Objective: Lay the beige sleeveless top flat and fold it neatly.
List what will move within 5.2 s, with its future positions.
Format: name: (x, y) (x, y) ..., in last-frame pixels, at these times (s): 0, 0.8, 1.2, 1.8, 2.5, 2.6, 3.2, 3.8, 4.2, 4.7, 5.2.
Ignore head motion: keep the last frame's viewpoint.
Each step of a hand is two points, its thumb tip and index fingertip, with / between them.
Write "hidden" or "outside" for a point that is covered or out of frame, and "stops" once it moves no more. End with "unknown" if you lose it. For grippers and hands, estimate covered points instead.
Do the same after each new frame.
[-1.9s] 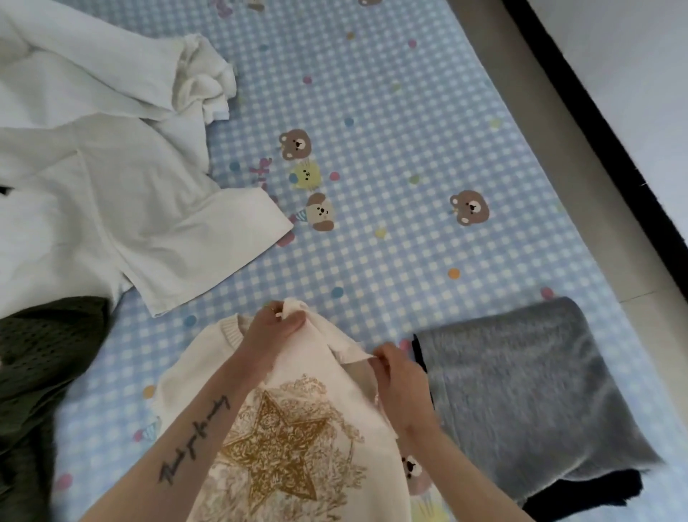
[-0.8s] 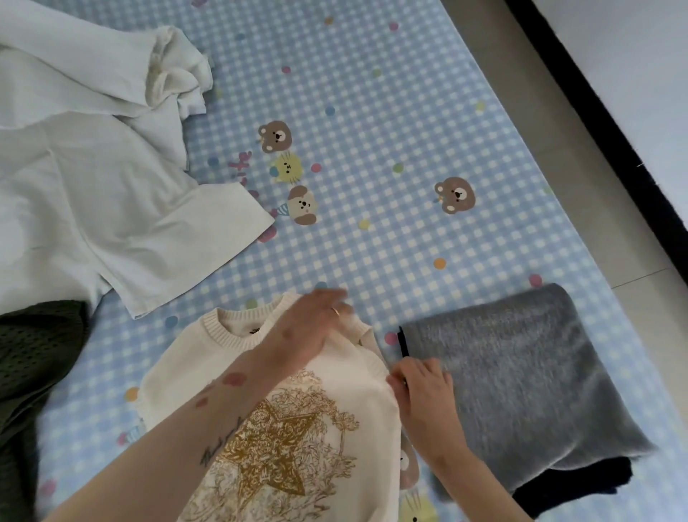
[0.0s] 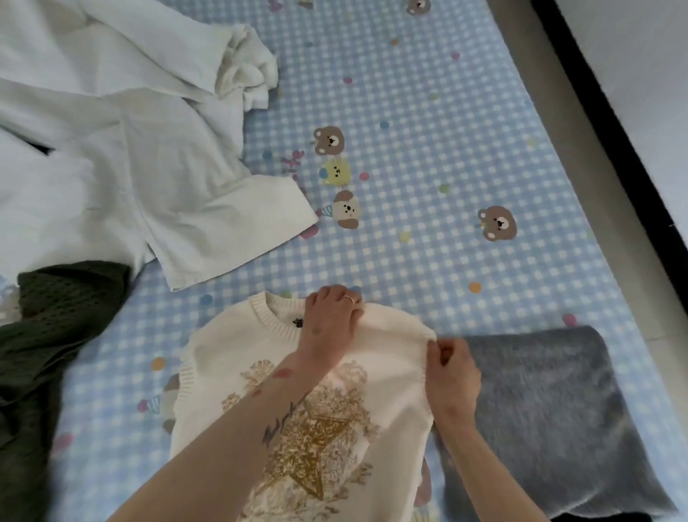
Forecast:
beige sleeveless top with gold star: (312, 436) (293, 424) (302, 423) (292, 452) (293, 471) (293, 470) (293, 470) (293, 474) (290, 430) (296, 392) (293, 378)
left hand: (359, 308)/(359, 296) (152, 417)/(141, 406) (172, 503)/(143, 462) outside outside outside (231, 482)/(238, 447) outside (183, 386)/(186, 388) (277, 387)/(280, 347) (186, 439)/(166, 416)
right hand: (431, 344)/(432, 351) (195, 306)/(190, 298) (291, 475)/(291, 444) outside outside/(441, 512) outside/(372, 488) (348, 466)/(343, 425) outside (385, 401)/(396, 429) (309, 380)/(313, 343) (220, 342)/(180, 313)

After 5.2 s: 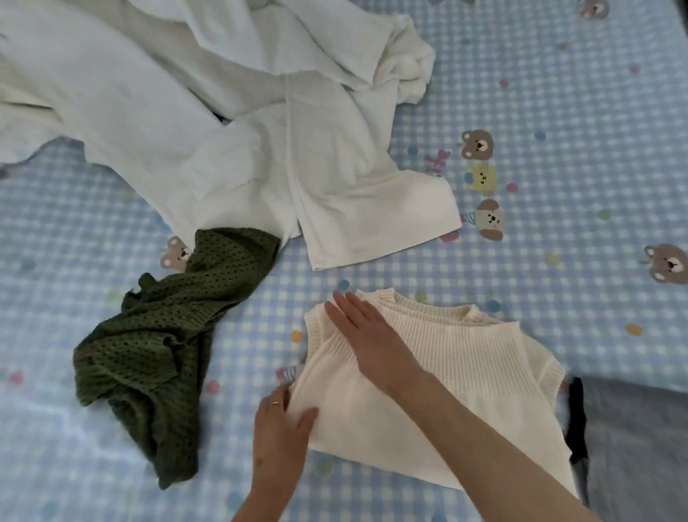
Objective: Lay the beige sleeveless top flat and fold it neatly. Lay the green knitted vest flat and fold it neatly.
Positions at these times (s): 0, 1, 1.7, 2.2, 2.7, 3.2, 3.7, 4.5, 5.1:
beige sleeveless top with gold star: (430, 382) (489, 405) (489, 415) (514, 450) outside (676, 493) stops
green knitted vest: (167, 334) (167, 334) (167, 334) (167, 334) (167, 334) (167, 334) (167, 334) (156, 330) (127, 415)
left hand: (315, 414)/(295, 387) (571, 519)/(574, 484) (463, 439)/(415, 412) (447, 426)/(437, 422) (618, 459)/(575, 408) outside/(579, 495) (168, 440)/(141, 412) (83, 345)/(95, 334) outside
right hand: (364, 331)/(333, 295) (552, 386)/(527, 370) (497, 338)/(507, 301) (591, 398)/(595, 400) outside outside (326, 394)/(324, 365) (219, 324)/(211, 296) (284, 473)/(306, 450)

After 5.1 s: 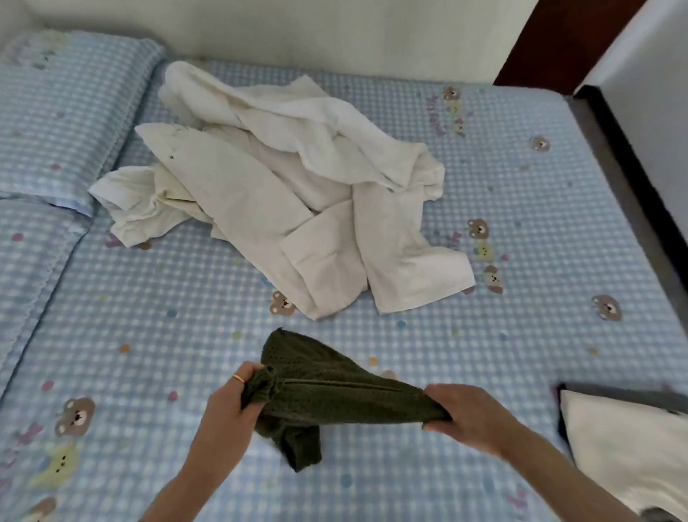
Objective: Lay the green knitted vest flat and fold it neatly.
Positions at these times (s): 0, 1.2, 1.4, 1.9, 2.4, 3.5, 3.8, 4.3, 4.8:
green knitted vest: (328, 393) (543, 292) (483, 348) (424, 412) (409, 445) (406, 433) (406, 433) (406, 433) (406, 427)
left hand: (258, 397)/(274, 386) (384, 214)/(391, 206) (349, 333)/(362, 344) (325, 484)/(338, 493) (369, 429)/(368, 427) (412, 361)/(404, 340) (384, 413)/(371, 383) outside/(359, 488) outside/(316, 521)
right hand: (421, 420)/(427, 410) outside (660, 383)/(647, 370) (516, 511)/(528, 511) (493, 435)/(496, 439) (457, 362)/(464, 342) (505, 402)/(514, 393) outside/(478, 493) outside

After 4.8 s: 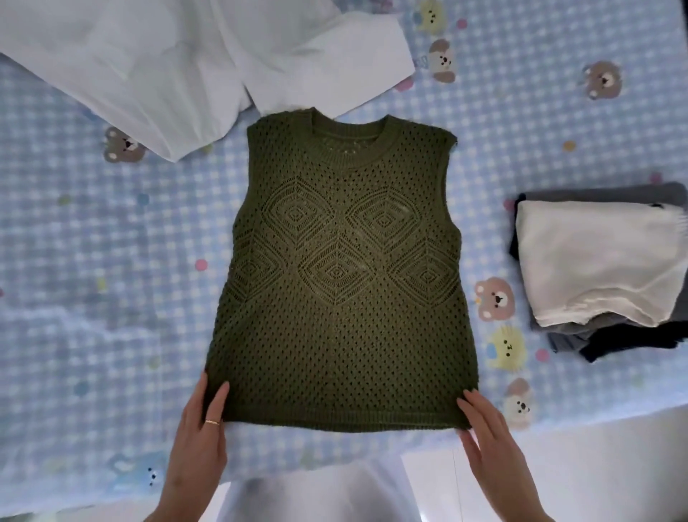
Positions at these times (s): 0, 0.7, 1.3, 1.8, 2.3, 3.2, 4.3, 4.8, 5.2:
green knitted vest: (342, 278) (347, 284) (346, 298) (346, 298) (348, 292) (351, 355) (273, 307) (308, 312) (337, 334)
left hand: (216, 424)/(221, 388) (170, 453)/(193, 408) (185, 428)/(198, 382) (291, 200)/(280, 170) (284, 155)/(289, 145) (271, 438)/(275, 435) (149, 336)/(140, 336) (155, 350)/(144, 341) (326, 396)/(313, 376)
right hand: (456, 418)/(460, 405) (505, 442)/(515, 433) (534, 388)/(525, 385) (412, 203)/(417, 176) (421, 158)/(419, 155) (428, 440)/(428, 440) (162, 210)/(160, 208) (182, 224)/(180, 219) (337, 258)/(326, 252)

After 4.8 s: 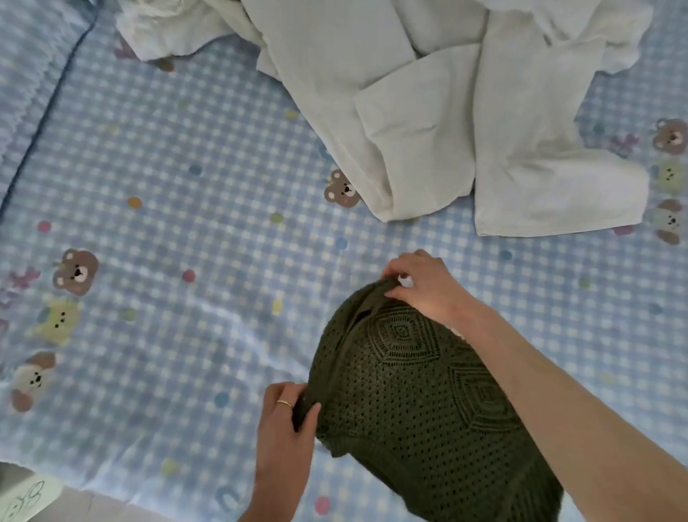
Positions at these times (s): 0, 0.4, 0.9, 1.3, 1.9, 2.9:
green knitted vest: (430, 404) (454, 441) (469, 440) (471, 453) (532, 410) outside
left hand: (315, 402)/(315, 392) outside/(475, 513) outside (428, 466)/(394, 430) (491, 411)/(456, 386) outside
right hand: (382, 289)/(379, 281) (527, 389)/(519, 378) (629, 427)/(609, 399) (537, 405)/(536, 368) (625, 426)/(650, 406) outside

